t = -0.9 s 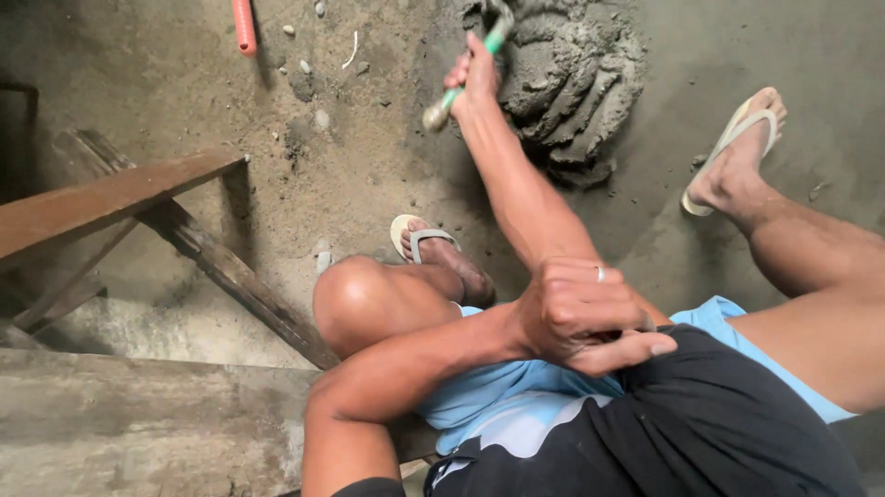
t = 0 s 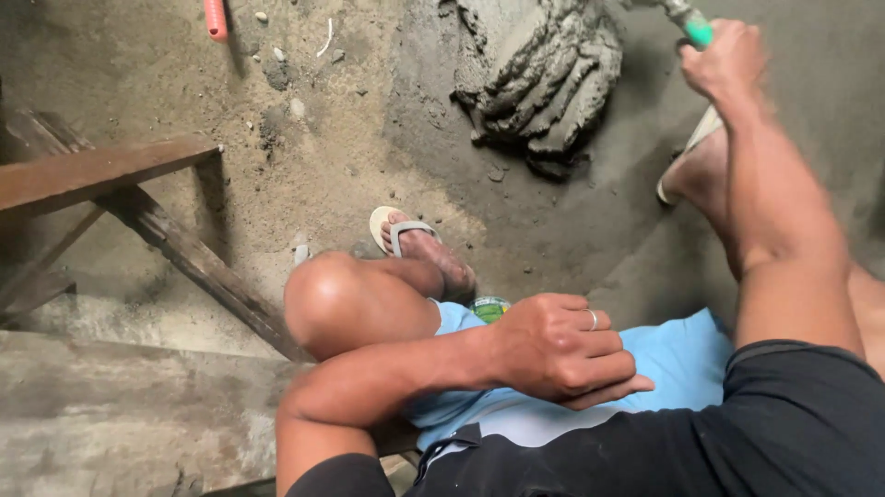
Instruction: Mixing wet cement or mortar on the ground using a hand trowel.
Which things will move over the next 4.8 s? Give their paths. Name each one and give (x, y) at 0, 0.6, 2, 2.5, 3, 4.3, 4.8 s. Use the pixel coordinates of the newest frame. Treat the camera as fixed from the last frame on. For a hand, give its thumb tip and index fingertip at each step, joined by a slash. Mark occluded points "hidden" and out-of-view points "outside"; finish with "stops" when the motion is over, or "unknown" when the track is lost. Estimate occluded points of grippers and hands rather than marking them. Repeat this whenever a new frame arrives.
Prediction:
green-handled hand trowel: (686, 18) outside (541, 135) (574, 151) (518, 206) (505, 145) (515, 146)
left hand: (655, 385)/(598, 368) (666, 256)/(610, 265) (622, 376)/(609, 372) (624, 405)/(610, 398) (634, 408)/(620, 397) (635, 392)/(627, 375) (637, 395)/(618, 377)
right hand: (686, 47)/(703, 47) outside (529, 192)/(549, 178) (547, 214)/(558, 200) (514, 259)/(532, 256) (518, 194)/(522, 205) (524, 198)/(531, 206)

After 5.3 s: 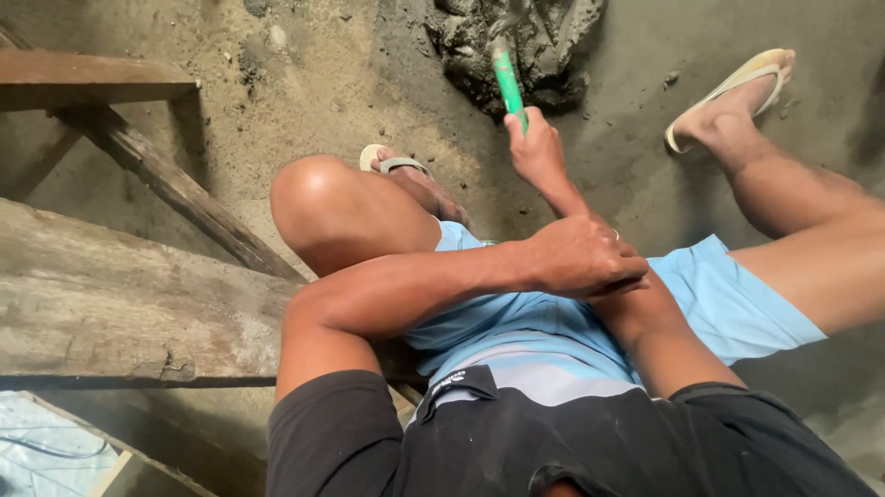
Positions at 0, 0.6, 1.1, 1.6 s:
green-handled hand trowel: (502, 62) (532, 88) (550, 91) (564, 99)
left hand: (640, 278)/(624, 269) (642, 283)/(626, 272) (645, 287)/(628, 277) (652, 293)/(629, 284)
right hand: (511, 117)/(518, 124) (538, 142)/(547, 145) (557, 148)/(571, 152) (561, 156)/(578, 157)

